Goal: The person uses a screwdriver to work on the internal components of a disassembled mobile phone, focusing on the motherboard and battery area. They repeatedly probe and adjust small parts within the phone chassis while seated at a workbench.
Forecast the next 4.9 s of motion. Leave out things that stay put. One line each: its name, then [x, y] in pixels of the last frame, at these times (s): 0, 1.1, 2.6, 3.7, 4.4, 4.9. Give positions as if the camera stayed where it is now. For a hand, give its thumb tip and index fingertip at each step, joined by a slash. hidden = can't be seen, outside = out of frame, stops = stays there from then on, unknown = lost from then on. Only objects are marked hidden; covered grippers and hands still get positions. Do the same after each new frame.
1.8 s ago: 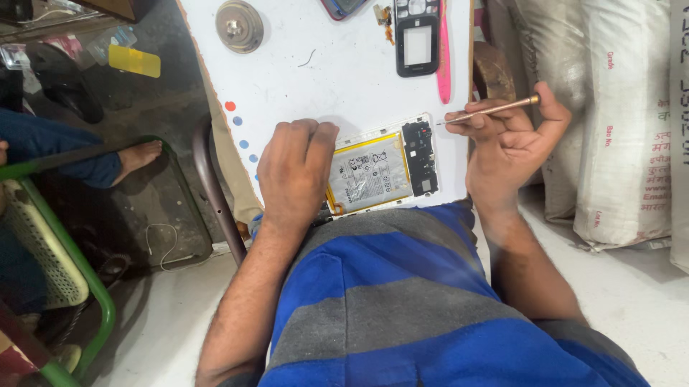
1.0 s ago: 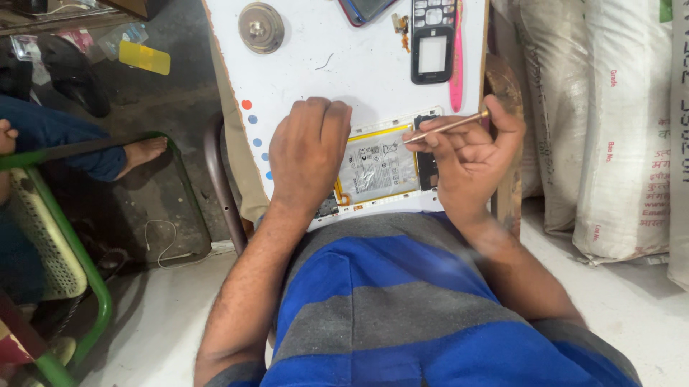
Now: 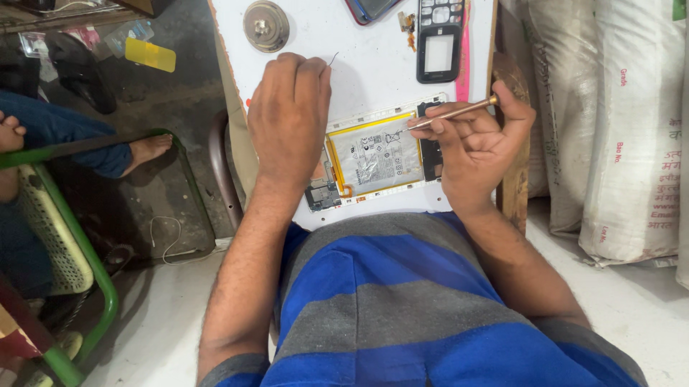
copper-coloured precision screwdriver: [452, 113] [452, 113] [542, 116] [516, 127] stops
left hand: [329, 73]/[319, 67] [392, 145]/[386, 127] [417, 167]/[408, 140] [401, 154]/[398, 147] stops
right hand: [441, 121]/[493, 89] [444, 117]/[496, 87] [542, 119]/[589, 93] [511, 128]/[556, 107] stops

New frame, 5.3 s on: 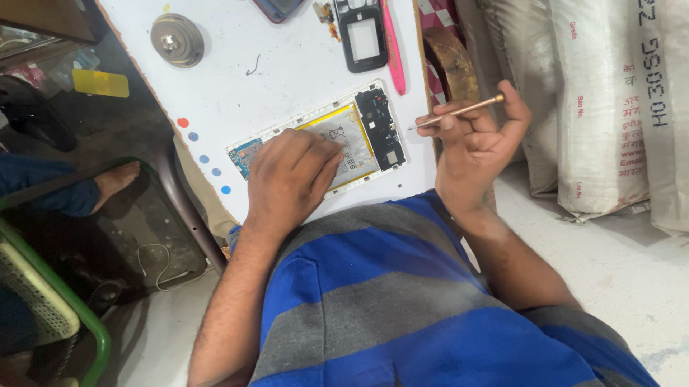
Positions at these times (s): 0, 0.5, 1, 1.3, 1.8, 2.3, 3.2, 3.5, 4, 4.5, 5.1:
copper-coloured precision screwdriver: [459, 112] [392, 129] [378, 135] [387, 125] stops
left hand: [339, 157]/[335, 151] [342, 165]/[331, 151] [332, 166]/[323, 159] [283, 135]/[274, 129] [245, 81]/[233, 71] [211, 100]/[200, 91] [179, 80]/[152, 63] [179, 71]/[160, 63] [186, 70]/[170, 65] [186, 74]/[168, 64] [185, 71]/[175, 62]
right hand: [447, 116]/[497, 85] [383, 140]/[429, 93] [368, 148]/[405, 106] [379, 135]/[421, 91] stops

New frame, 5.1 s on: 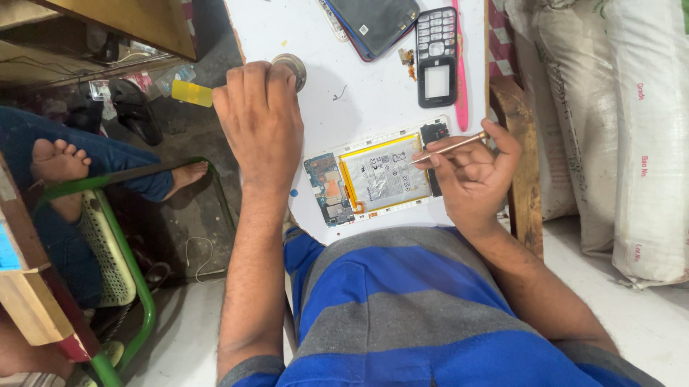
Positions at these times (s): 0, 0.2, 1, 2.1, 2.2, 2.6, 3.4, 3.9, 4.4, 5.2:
copper-coloured precision screwdriver: [449, 148] [447, 145] [470, 225] [462, 212] [471, 205] [436, 167] [433, 158] [431, 158] [432, 158] [435, 154]
left hand: [289, 81]/[285, 73] [288, 74]/[281, 70] [365, 195]/[379, 198] [360, 199]/[370, 203] [345, 190]/[350, 192] [257, 92]/[251, 101] [264, 77]/[259, 75] [281, 86]/[275, 80] [279, 84]/[273, 77] [331, 179]/[343, 180]
right hand: [437, 157]/[481, 122] [438, 157]/[480, 127] [392, 211]/[379, 206] [445, 211]/[485, 213] [450, 210]/[503, 206] [425, 174]/[467, 160] [424, 162]/[463, 140] stops

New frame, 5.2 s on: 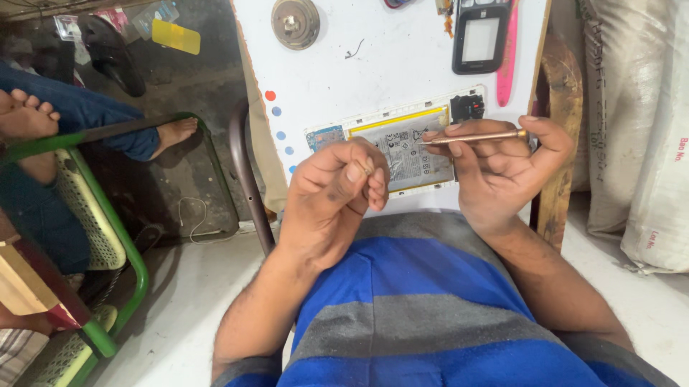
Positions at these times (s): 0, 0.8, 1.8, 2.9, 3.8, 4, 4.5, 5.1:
copper-coloured precision screwdriver: [474, 138] [496, 226] [484, 223] [483, 208] [482, 167] [485, 161] [510, 162] [544, 162]
left hand: [355, 168]/[368, 169] [391, 189]/[403, 191] [403, 189]/[410, 189] [397, 171]/[410, 174] [408, 162]/[414, 162] [409, 158]/[415, 159] [406, 158]/[409, 159] [407, 158]/[405, 159]
right hand: [457, 146]/[511, 129] [498, 207]/[487, 192] [516, 224]/[445, 199] [471, 191]/[460, 168] [465, 171]/[519, 148] [469, 164]/[521, 143] [493, 164]/[551, 150] [528, 163]/[619, 159]

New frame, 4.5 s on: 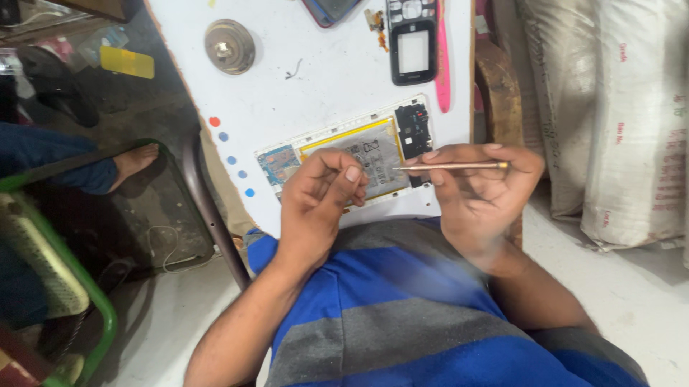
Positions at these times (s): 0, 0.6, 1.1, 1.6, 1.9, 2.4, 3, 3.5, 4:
copper-coloured precision screwdriver: [452, 166] [484, 163] [468, 170] [456, 170] [453, 169] [448, 168] [448, 162] [447, 160] [453, 161]
right hand: [438, 168]/[486, 151] [472, 164]/[546, 154] [462, 167]/[503, 159] [454, 167]/[480, 171] [450, 165]/[477, 169] [442, 160]/[453, 162] [443, 153]/[454, 143] [443, 160]/[456, 148] [444, 155]/[437, 152]

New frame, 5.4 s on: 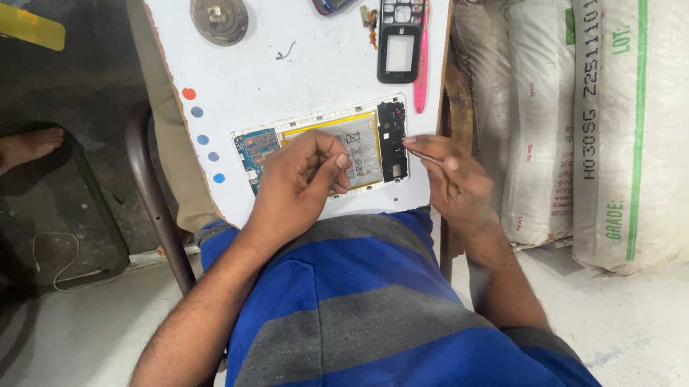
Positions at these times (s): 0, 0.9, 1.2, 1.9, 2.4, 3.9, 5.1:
copper-coloured precision screwdriver: [431, 157] [431, 159] [433, 159] [433, 160] [430, 160] [406, 152] [399, 160]
right hand: [423, 155]/[425, 149] [416, 163]/[448, 144] [421, 152]/[432, 144] [420, 151]/[458, 143] [417, 157]/[446, 146] [392, 161]/[447, 139] [384, 162]/[438, 153]

